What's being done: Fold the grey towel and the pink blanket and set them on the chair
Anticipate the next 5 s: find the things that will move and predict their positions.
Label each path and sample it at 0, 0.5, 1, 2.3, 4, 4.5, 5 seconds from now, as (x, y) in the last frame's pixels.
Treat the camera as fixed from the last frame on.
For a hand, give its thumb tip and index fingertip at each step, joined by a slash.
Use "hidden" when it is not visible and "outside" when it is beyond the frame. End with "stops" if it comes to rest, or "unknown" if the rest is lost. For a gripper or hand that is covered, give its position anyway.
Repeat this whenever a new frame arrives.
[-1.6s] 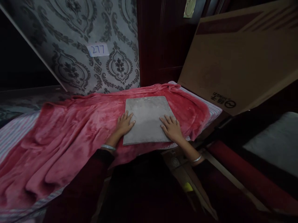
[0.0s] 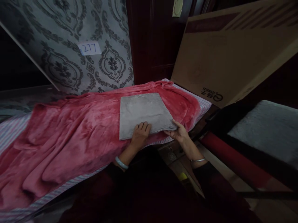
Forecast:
grey towel: (144, 114) (144, 113) (137, 122) (117, 137) (113, 127) (119, 132) (119, 132)
left hand: (147, 132)/(150, 125) (145, 127)/(147, 125) (125, 140)/(132, 136) (97, 145)/(96, 142) (90, 131)/(83, 127) (93, 132)/(90, 130) (92, 133)/(79, 124)
right hand: (170, 121)/(168, 121) (165, 124)/(166, 123) (152, 136)/(151, 134) (154, 118)/(154, 118) (135, 106)/(135, 102) (138, 111)/(140, 112) (135, 109)/(136, 103)

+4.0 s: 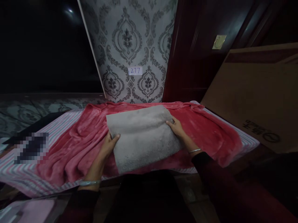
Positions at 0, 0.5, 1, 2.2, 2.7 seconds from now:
grey towel: (142, 136) (145, 142) (144, 142) (146, 141) (147, 142)
left hand: (123, 134)/(118, 130) (123, 136)/(120, 133) (122, 136)/(114, 125) (136, 142)/(132, 134) (136, 142)/(132, 133)
right hand: (164, 121)/(164, 118) (165, 126)/(165, 128) (162, 124)/(163, 118) unknown

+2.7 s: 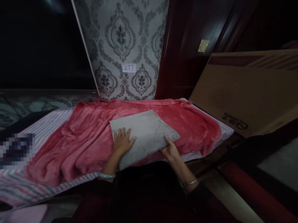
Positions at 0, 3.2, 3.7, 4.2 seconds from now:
grey towel: (143, 136) outside outside outside
left hand: (133, 138)/(129, 130) (247, 101)/(249, 99) outside outside
right hand: (164, 137)/(163, 135) outside outside unknown

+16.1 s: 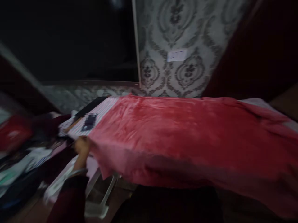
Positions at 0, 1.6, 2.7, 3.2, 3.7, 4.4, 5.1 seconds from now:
pink blanket: hidden (174, 120) hidden (172, 121) (193, 123) stops

